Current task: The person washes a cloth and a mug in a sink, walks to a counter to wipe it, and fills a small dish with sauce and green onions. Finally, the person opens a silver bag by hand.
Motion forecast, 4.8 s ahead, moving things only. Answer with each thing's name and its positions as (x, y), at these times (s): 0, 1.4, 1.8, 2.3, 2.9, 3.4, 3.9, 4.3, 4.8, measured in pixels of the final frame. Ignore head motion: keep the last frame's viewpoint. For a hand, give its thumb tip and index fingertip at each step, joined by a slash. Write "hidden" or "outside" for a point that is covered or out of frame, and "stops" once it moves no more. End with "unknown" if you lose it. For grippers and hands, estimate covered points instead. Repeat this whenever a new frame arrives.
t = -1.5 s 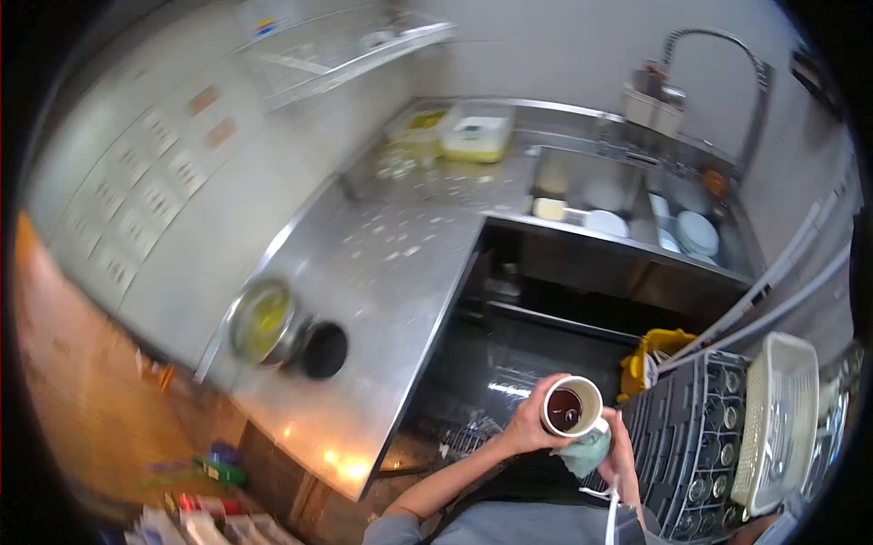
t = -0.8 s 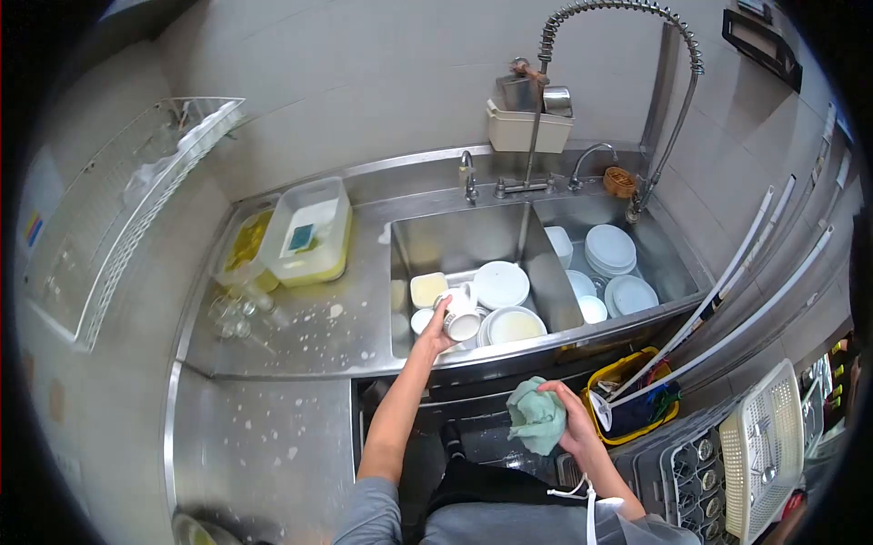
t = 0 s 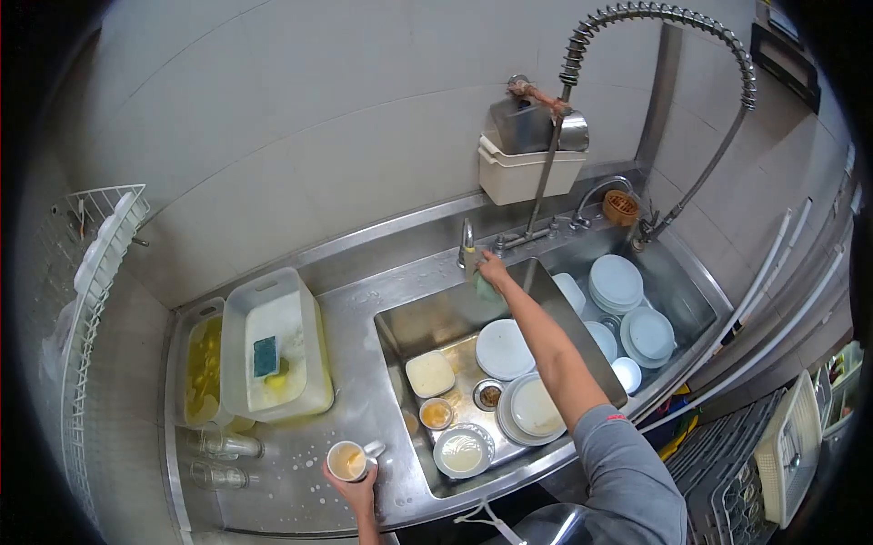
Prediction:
green cloth: (486, 286) (484, 302) (481, 308) (476, 313) (472, 312) (482, 314) (481, 311) (477, 306) (472, 314)
left hand: (375, 468)/(327, 457) (495, 278)/(490, 285) (478, 316)/(475, 302) (453, 303)/(459, 306) (450, 307)/(446, 307) (471, 303)/(467, 297) (468, 303)/(471, 300) (450, 296)/(452, 295) (440, 307)/(452, 305)
right hand: (474, 263)/(480, 248) (494, 309)/(492, 301) (480, 293)/(481, 291) (485, 292)/(480, 297) (488, 286)/(487, 301) (473, 282)/(468, 285) (483, 287)/(482, 286) (498, 285)/(497, 288) (487, 300)/(482, 300)

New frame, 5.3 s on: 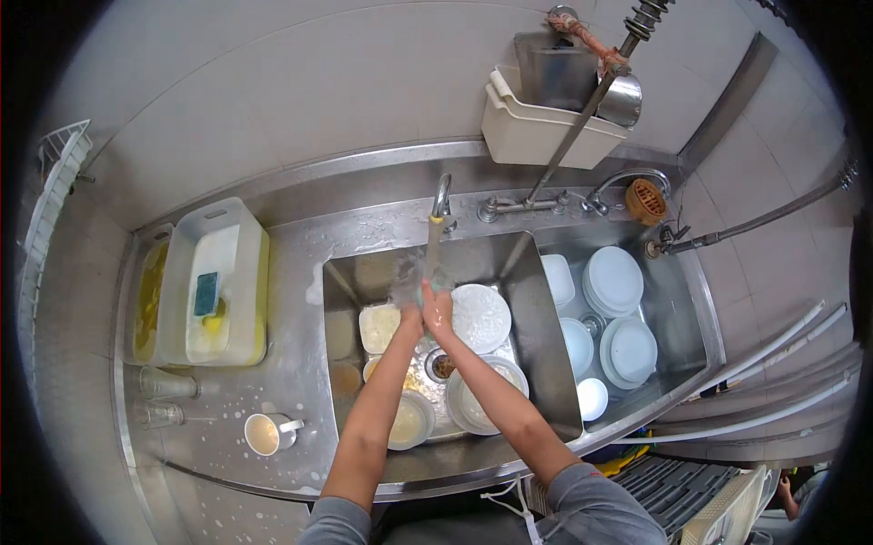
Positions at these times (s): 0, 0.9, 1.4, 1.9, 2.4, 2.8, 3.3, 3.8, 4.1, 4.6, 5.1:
green cloth: (423, 300) (431, 297) (424, 314) (436, 313) (456, 279) (454, 274) (436, 307) (425, 315) (435, 298) (434, 298) (422, 288)
left hand: (421, 284)/(427, 288) (398, 278)/(408, 279) (426, 309)/(437, 313) (446, 274)/(450, 275) (438, 280)/(436, 276) (449, 270)/(447, 263) (420, 297)/(432, 297) (417, 304)/(431, 309) (434, 276)/(435, 278) (426, 271)/(421, 267) (401, 268)/(407, 268)
right hand: (422, 279)/(428, 297) (454, 281)/(448, 283) (418, 299)/(416, 315) (438, 263)/(424, 273) (473, 246)/(459, 242) (488, 252)/(485, 244) (454, 284)/(448, 275) (417, 304)/(417, 309) (439, 254)/(462, 238) (435, 226)/(443, 228) (441, 272)/(429, 281)

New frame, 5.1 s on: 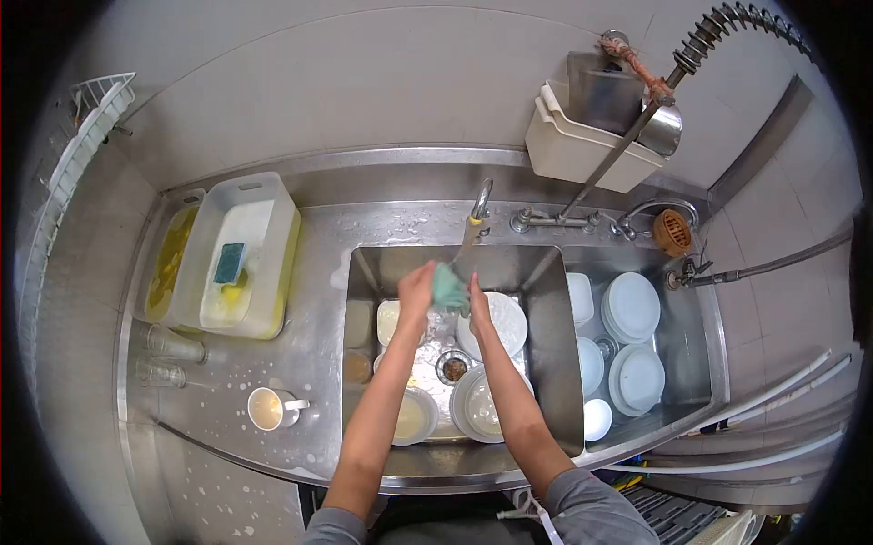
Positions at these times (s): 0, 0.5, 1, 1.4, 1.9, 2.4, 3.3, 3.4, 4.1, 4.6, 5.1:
green cloth: (449, 287) (418, 337) (434, 339) (429, 299) (513, 316) (479, 330) (306, 368) (303, 375) (296, 350) (401, 344) (442, 332)
left hand: (432, 264)/(437, 265) (416, 324)/(428, 329) (411, 301)/(410, 293) (403, 300)/(401, 282) (429, 319)/(430, 292) (429, 352)/(432, 343) (313, 335)/(308, 321) (308, 335)/(300, 321) (314, 307)/(308, 285) (397, 314)/(414, 301) (430, 338)/(432, 326)
right hand: (468, 275)/(455, 282) (414, 328)/(418, 335) (451, 328)/(469, 314) (458, 308)/(462, 296) (476, 304)/(472, 293) (507, 292)/(514, 293) (226, 299)/(233, 301) (232, 317)/(239, 321) (282, 297)/(296, 302) (435, 287)/(429, 290) (444, 310)/(440, 306)

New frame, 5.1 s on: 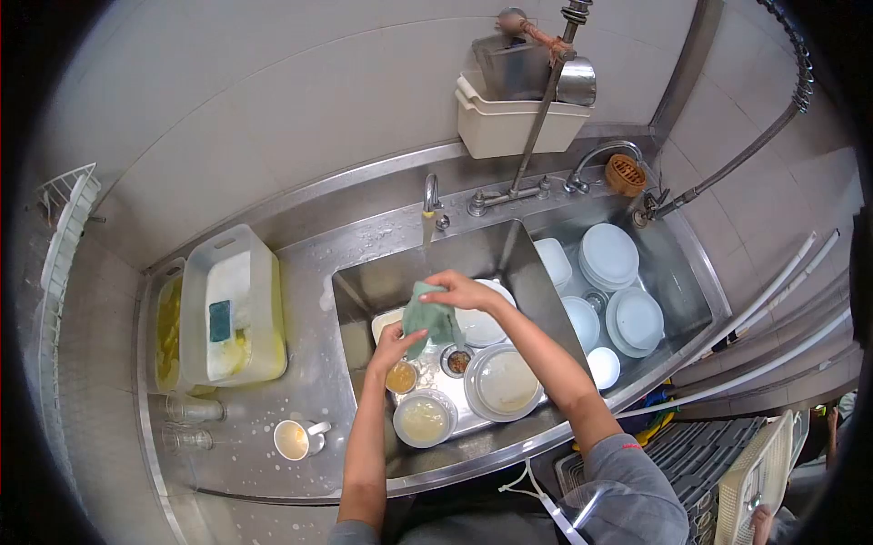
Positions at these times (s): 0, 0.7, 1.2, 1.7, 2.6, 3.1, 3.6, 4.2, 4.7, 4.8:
green cloth: (428, 322) (428, 340) (378, 350) (305, 361) (357, 307) (437, 349) (414, 330) (421, 338) (421, 351) (413, 346)
left hand: (420, 331)/(420, 320) (391, 313)/(398, 317) (354, 320)/(377, 321) (284, 354)/(287, 346) (338, 290)/(351, 284) (414, 297)/(424, 302) (408, 310)/(420, 316) (396, 306)/(411, 307) (386, 313)/(406, 316) (396, 312)/(413, 321)
right hand: (423, 300)/(419, 298) (378, 327)/(387, 332) (360, 295)/(376, 307) (240, 363)/(248, 361) (337, 289)/(338, 291) (415, 290)/(422, 303) (400, 325)/(400, 329) (437, 282)/(429, 302) (383, 320)/(388, 330) (414, 284)/(414, 299)

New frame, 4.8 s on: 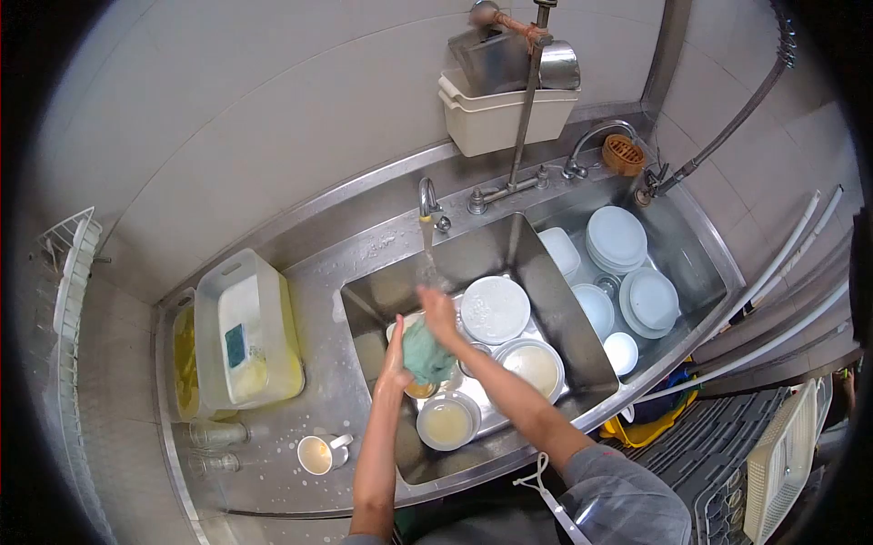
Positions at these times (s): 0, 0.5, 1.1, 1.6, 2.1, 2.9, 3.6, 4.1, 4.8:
green cloth: (426, 352) (398, 349) (373, 365) (334, 390) (324, 358) (376, 347) (425, 337) (421, 319) (408, 339)
left hand: (405, 319)/(423, 327) (393, 319)/(391, 311) (331, 349)/(349, 335) (303, 372)/(309, 360) (294, 355)/(300, 342) (410, 303)/(433, 305) (399, 316)/(406, 321) (412, 312)/(431, 319) (403, 323)/(420, 318)
right hand: (420, 289)/(423, 304) (368, 321)/(359, 310) (329, 318)/(321, 309) (281, 387)/(287, 387) (262, 371)/(276, 369) (406, 303)/(411, 307) (427, 306)/(426, 312) (414, 304)/(417, 309) (404, 321)/(401, 333)

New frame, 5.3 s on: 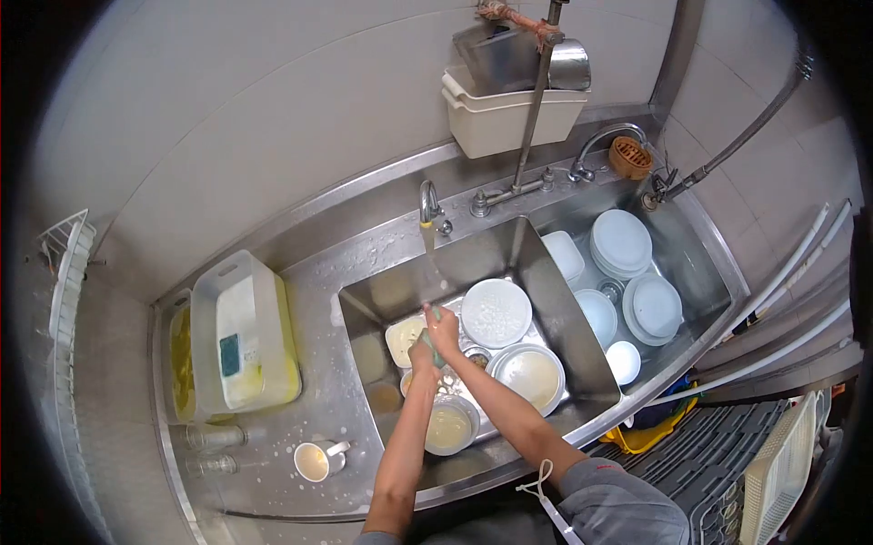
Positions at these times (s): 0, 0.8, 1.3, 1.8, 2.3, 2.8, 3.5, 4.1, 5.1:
green cloth: (432, 341) (436, 308) (450, 295) (443, 297) (426, 282) (438, 290) (442, 302) (437, 315) (421, 288)
left hand: (421, 328)/(429, 326) (443, 270)/(438, 270) (444, 261)/(432, 257) (437, 275)/(428, 268) (405, 262)/(409, 262) (429, 281)/(429, 284) (440, 269)/(430, 270) (418, 274)/(432, 281) (416, 281)/(422, 280)
right hand: (424, 305)/(428, 316) (436, 216)/(442, 215) (434, 223)/(433, 219) (442, 260)/(431, 264) (445, 299)/(440, 290) (437, 252)/(438, 265) (435, 251)/(432, 269) (429, 257)/(428, 275) (428, 262)/(426, 264)

